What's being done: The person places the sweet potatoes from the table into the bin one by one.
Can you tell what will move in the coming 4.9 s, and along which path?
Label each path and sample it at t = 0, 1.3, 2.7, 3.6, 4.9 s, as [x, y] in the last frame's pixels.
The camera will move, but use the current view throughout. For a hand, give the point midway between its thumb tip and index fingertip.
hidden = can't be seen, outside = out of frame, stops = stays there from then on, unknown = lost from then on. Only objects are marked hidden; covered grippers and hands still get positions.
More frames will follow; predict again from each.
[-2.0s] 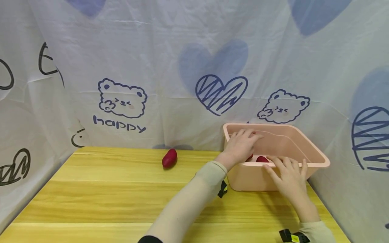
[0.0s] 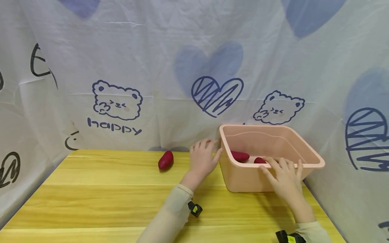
dark red sweet potato: [166, 161] [166, 161] [168, 158] [168, 158] [174, 149]
left hand: [217, 144] [190, 148] [172, 152] [171, 153] [177, 145]

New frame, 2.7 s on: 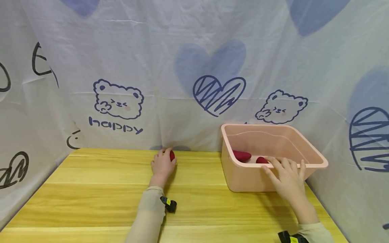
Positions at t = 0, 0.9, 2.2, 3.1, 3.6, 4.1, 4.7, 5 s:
dark red sweet potato: [170, 157] [170, 158] [175, 148] [191, 141] [199, 140] [209, 137] [230, 134] [237, 131]
left hand: [174, 151] [173, 152] [178, 144] [193, 140] [201, 140] [212, 138] [231, 136] [237, 133]

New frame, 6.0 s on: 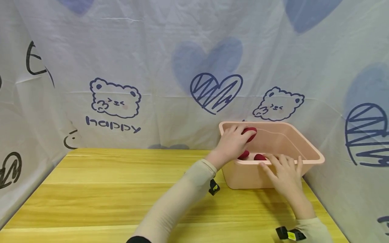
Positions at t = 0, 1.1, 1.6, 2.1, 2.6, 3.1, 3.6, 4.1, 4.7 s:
dark red sweet potato: [248, 134] [249, 140] [248, 140] [243, 156] stops
left hand: [247, 136] [247, 143] [247, 142] [246, 141] [246, 141] [243, 139] [237, 140] [229, 146] [209, 151]

